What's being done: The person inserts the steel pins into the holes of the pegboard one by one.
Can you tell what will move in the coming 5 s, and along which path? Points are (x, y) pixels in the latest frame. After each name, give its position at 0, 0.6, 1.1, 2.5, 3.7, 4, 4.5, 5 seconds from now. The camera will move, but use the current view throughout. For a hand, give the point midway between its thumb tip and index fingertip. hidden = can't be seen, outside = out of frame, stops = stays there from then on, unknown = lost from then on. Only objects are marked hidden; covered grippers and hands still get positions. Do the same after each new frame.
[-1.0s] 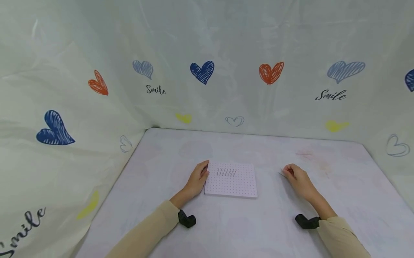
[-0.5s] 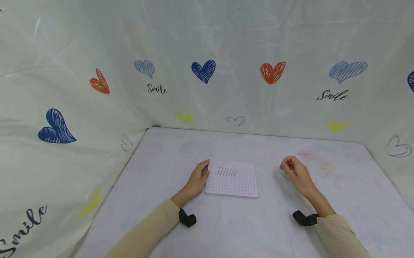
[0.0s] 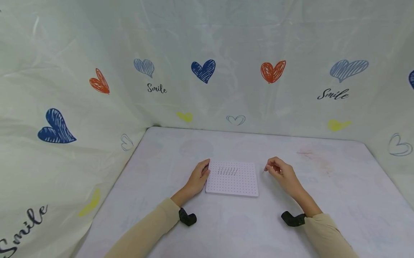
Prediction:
thin steel pin: (265, 171) (244, 171) (240, 171) stops
right hand: (266, 168) (245, 169) (240, 170) (268, 171) (285, 175) (285, 176) (285, 175) (289, 165)

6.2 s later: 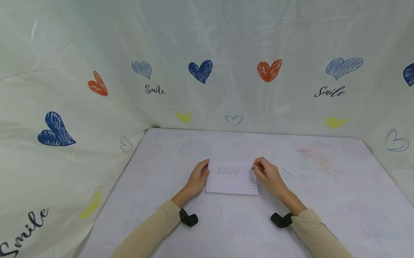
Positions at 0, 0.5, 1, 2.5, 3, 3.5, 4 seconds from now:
thin steel pin: (252, 169) (242, 170) stops
right hand: (253, 168) (242, 170) (241, 171) (252, 170) (268, 167) (284, 168) (287, 170)

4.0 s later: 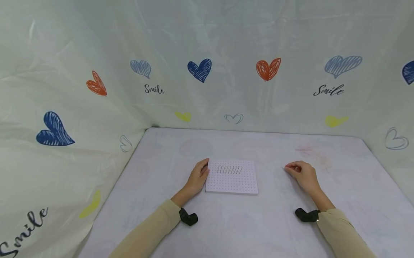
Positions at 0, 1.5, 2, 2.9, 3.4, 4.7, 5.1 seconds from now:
thin steel pin: (287, 171) (287, 171) (288, 171) (287, 169) (287, 169) (259, 171) (249, 171)
right hand: (287, 169) (288, 172) (288, 173) (287, 169) (287, 167) (260, 168) (249, 168)

